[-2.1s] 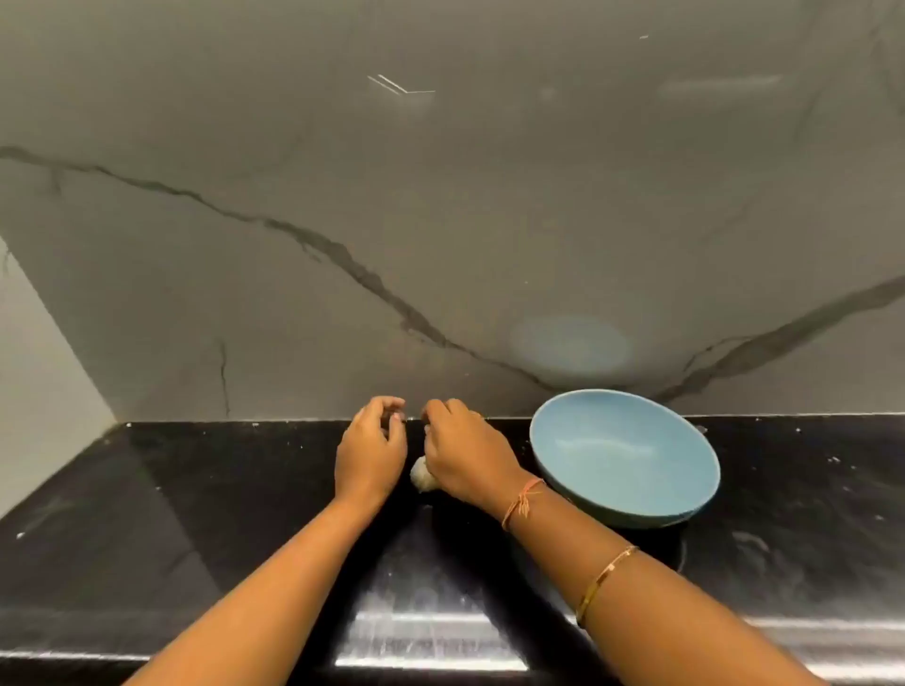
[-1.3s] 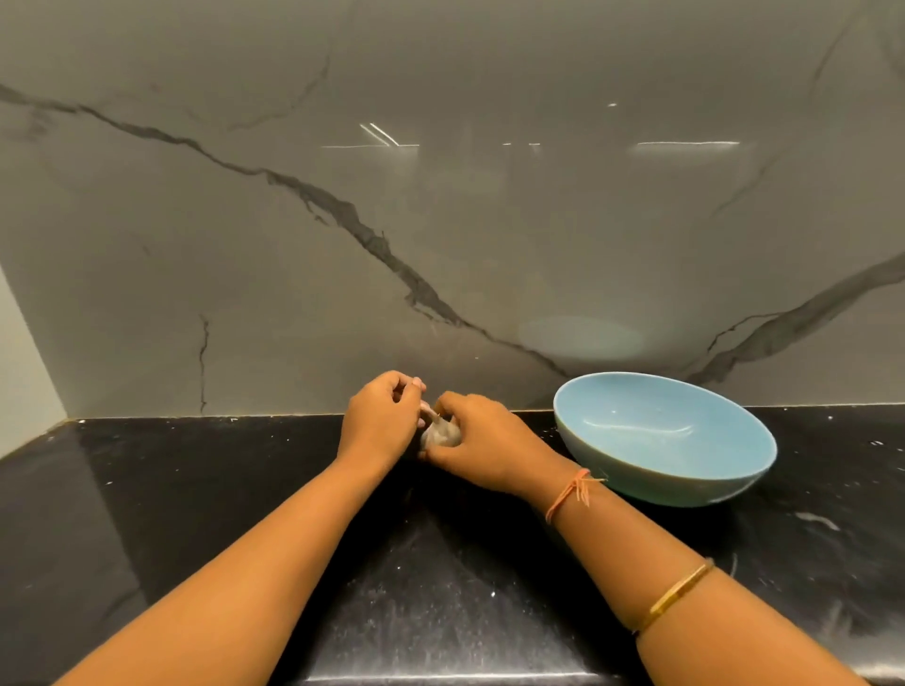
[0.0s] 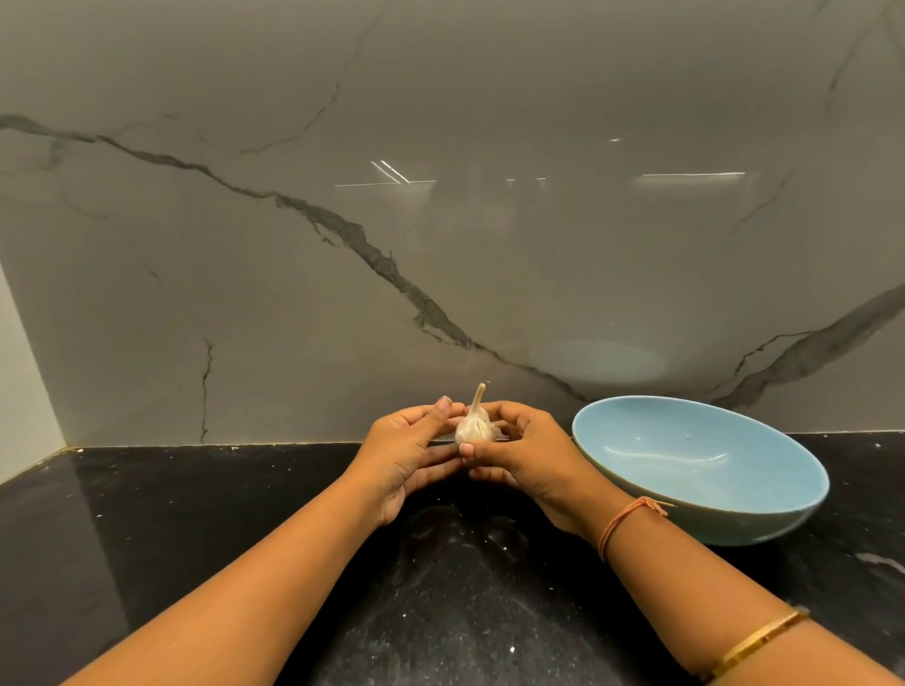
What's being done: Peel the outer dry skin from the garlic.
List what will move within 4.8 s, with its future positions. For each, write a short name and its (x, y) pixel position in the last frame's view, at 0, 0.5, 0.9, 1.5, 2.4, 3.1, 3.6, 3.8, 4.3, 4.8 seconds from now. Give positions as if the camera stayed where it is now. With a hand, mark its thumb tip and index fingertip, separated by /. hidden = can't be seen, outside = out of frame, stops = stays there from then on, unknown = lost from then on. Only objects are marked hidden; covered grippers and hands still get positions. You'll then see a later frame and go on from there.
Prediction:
white garlic bulb with stem: (475, 429) (472, 438) (473, 423) (452, 418) (454, 419) (449, 425) (451, 437) (450, 436) (447, 423) (441, 422)
left hand: (452, 400)/(468, 409) (479, 406)/(484, 391) (491, 436)/(493, 397) (452, 397)/(465, 401) (453, 389)/(471, 392) (456, 398)/(463, 395) (471, 414)/(475, 409) (471, 413)/(476, 408) (447, 393)/(454, 394) (440, 392)/(450, 395)
right hand: (456, 450)/(454, 417) (469, 407)/(454, 414) (481, 402)/(460, 428) (498, 436)/(471, 420) (468, 391)/(478, 416) (457, 408)/(448, 408) (452, 427)/(453, 426) (458, 426)/(456, 426) (454, 421)/(455, 420) (454, 412)/(464, 420)

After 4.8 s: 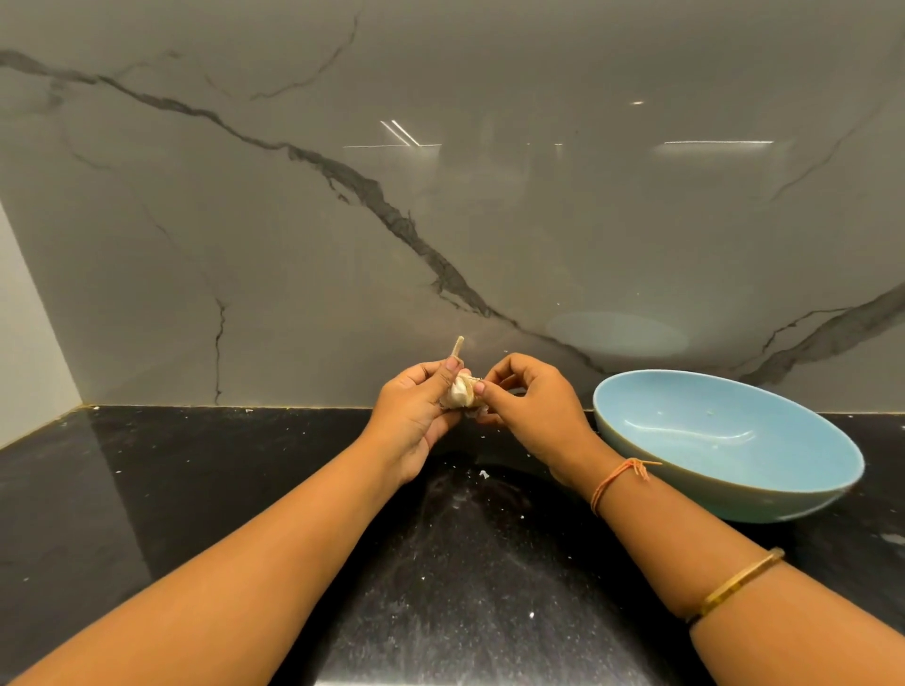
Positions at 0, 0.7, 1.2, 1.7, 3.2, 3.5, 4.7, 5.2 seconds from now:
white garlic bulb with stem: (458, 390) (431, 393) (440, 408) (436, 406) (459, 390) (461, 380) (441, 386) (440, 400)
garlic clove with long tip: hidden (481, 389) (469, 390) (465, 393) (466, 432) stops
thin curved garlic clove: hidden hidden hidden (494, 386) (490, 446) stops
papery piece of garlic skin: (479, 410) (475, 420) (475, 411) (484, 470) stops
left hand: (458, 360)/(468, 364) (438, 339)/(445, 370) (477, 368)/(478, 377) (466, 369)/(471, 380) (460, 334)/(490, 369) (459, 348)/(480, 352) (437, 346)/(455, 359) (474, 362)/(472, 371)
right hand: (472, 381)/(481, 389) (466, 400)/(476, 389) (469, 390)/(472, 385) (492, 382)/(488, 387) (472, 378)/(457, 371) (453, 382)/(452, 370) (460, 396)/(464, 379) (466, 372)/(473, 364)

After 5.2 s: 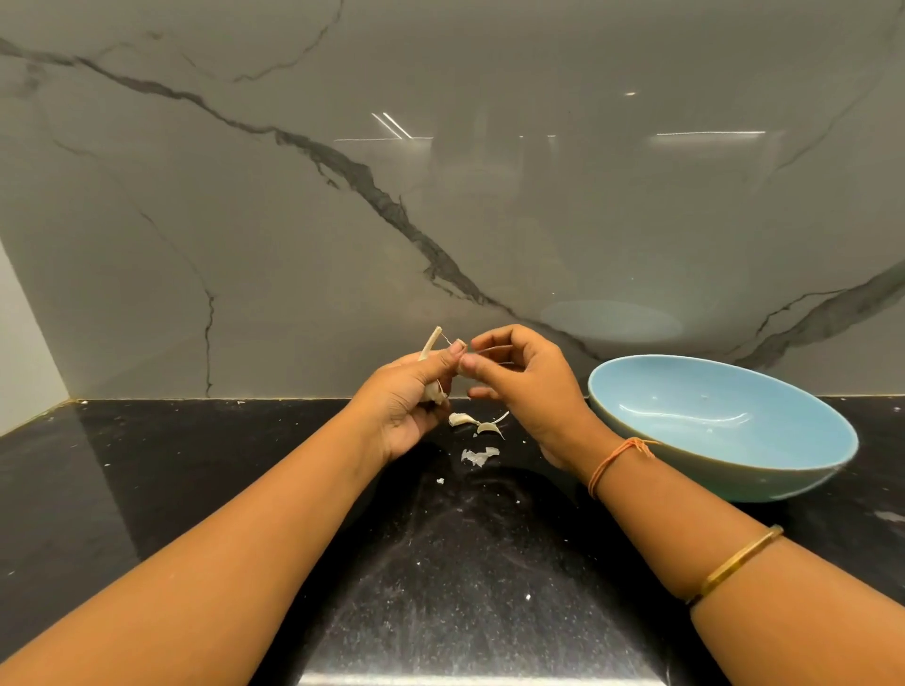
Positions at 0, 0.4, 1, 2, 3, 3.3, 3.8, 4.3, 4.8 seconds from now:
white garlic bulb with stem: (434, 388) (442, 392) (432, 389) (436, 380) (450, 373) (447, 378) (457, 368) (453, 380) (441, 379)
plump garlic clove: (465, 362) (472, 367) (443, 436) stops
left hand: (468, 349)/(466, 357) (473, 348)/(476, 357) (457, 347)/(462, 358) (447, 336)/(467, 351) (451, 323)/(483, 336) (451, 321)/(485, 334) (457, 317)/(488, 341) (452, 333)/(479, 348) (443, 330)/(468, 345)
right hand: (460, 358)/(468, 350) (476, 339)/(470, 374) (479, 400)/(473, 387) (461, 367)/(447, 365) (463, 333)/(463, 368) (444, 335)/(441, 359) (468, 337)/(450, 346) (457, 364)/(469, 374) (463, 355)/(459, 379)

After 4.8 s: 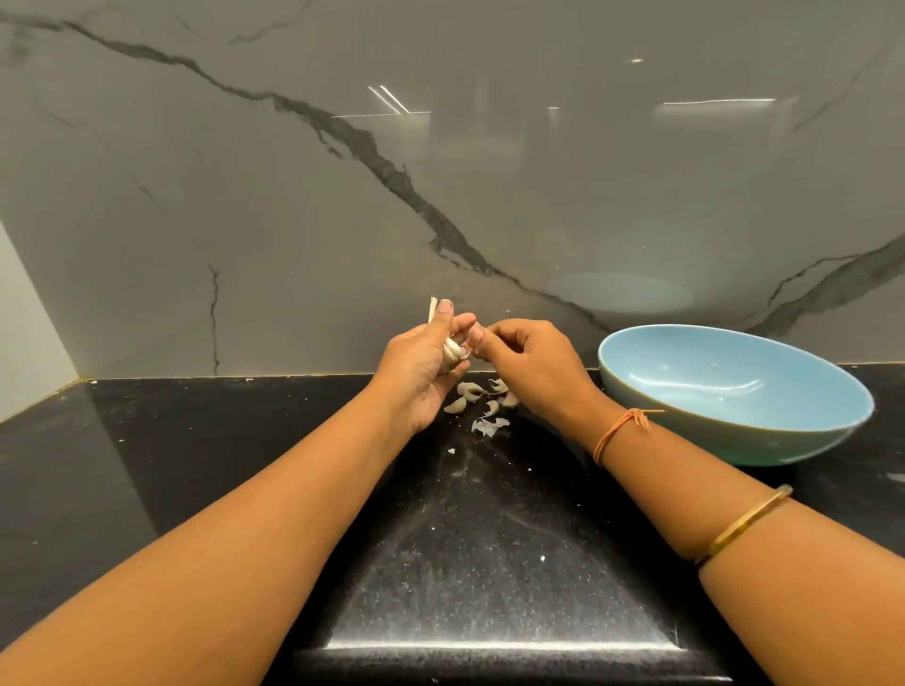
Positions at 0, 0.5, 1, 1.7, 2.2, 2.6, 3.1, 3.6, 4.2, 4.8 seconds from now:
white garlic bulb with stem: (450, 352) (457, 355) (459, 351) (428, 347) (432, 355) (440, 358) (443, 354) (448, 355) (453, 349) (449, 342)
left hand: (451, 302)/(476, 318) (460, 297)/(488, 317) (457, 292)/(487, 315) (415, 293)/(451, 308) (434, 299)/(454, 316) (449, 292)/(474, 315) (437, 292)/(465, 318) (448, 301)/(473, 323) (442, 274)/(489, 293) (443, 270)/(487, 297)
right hand: (472, 327)/(468, 351) (463, 336)/(453, 348) (466, 332)/(455, 339) (479, 342)/(478, 351) (469, 363)/(465, 357) (438, 338)/(446, 360) (475, 330)/(464, 348) (464, 324)/(461, 342) (452, 330)/(442, 350) (447, 341)/(435, 346)

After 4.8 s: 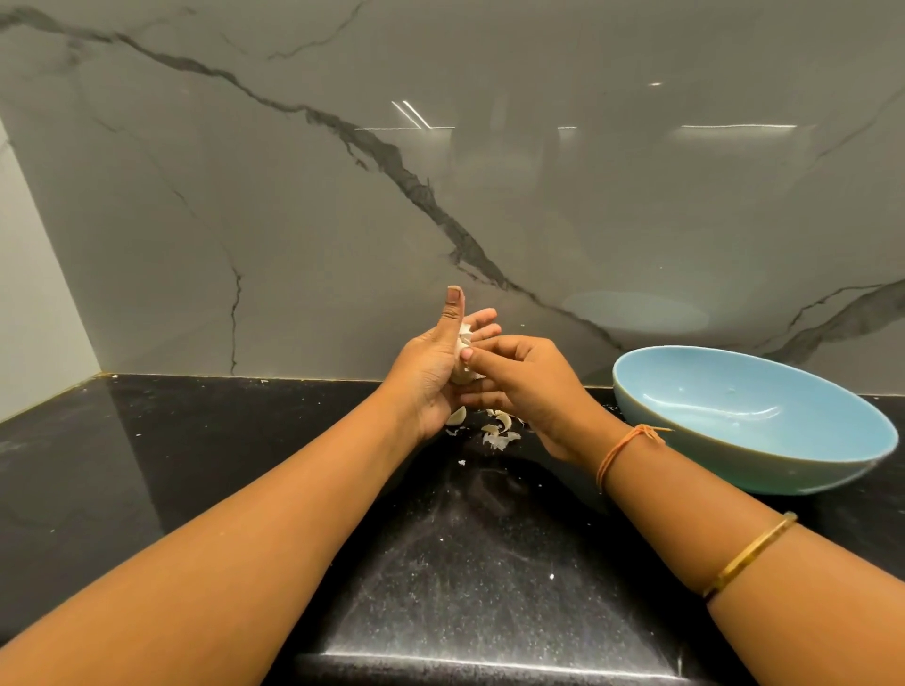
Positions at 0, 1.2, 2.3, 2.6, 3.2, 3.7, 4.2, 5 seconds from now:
white garlic bulb with stem: (464, 354) (471, 370) (458, 370) (461, 367) (466, 368) (467, 365) (458, 365) (469, 363)
left hand: (462, 283)/(504, 311) (489, 320)/(504, 347) (476, 318)/(487, 332) (479, 314)/(492, 330) (486, 319)/(503, 335) (476, 317)/(497, 334) (461, 310)/(482, 326) (450, 305)/(477, 331)
right hand: (462, 353)/(449, 358) (472, 366)/(463, 380) (472, 365)/(453, 361) (469, 368)/(453, 365) (465, 369)/(465, 380) (476, 362)/(467, 374) (486, 357)/(464, 369) (481, 338)/(472, 354)

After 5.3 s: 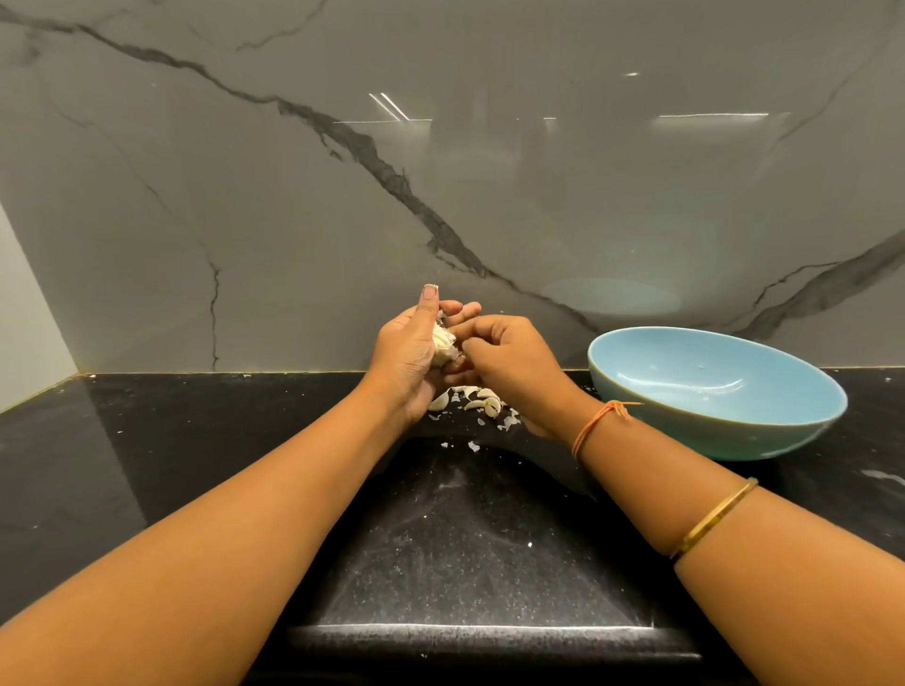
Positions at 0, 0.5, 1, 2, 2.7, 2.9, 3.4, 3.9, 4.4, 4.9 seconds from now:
white garlic bulb with stem: (443, 345) (444, 351) (446, 351) (449, 351) (450, 352) (447, 353) (443, 352) (437, 340) (446, 335) (479, 317)
left hand: (435, 285)/(459, 309) (449, 291)/(469, 316) (450, 291)/(470, 318) (454, 297)/(475, 330) (456, 305)/(477, 335) (449, 300)/(471, 329) (435, 293)/(461, 315) (428, 283)/(460, 303) (432, 279)/(474, 294) (468, 305)/(476, 310)
right hand: (467, 349)/(438, 346) (452, 358)/(436, 356) (447, 360)/(440, 363) (444, 359)/(440, 376) (456, 360)/(448, 384) (450, 358)/(437, 375) (439, 330)/(444, 356) (469, 352)/(437, 344) (446, 347)/(450, 335) (461, 335)/(484, 310)

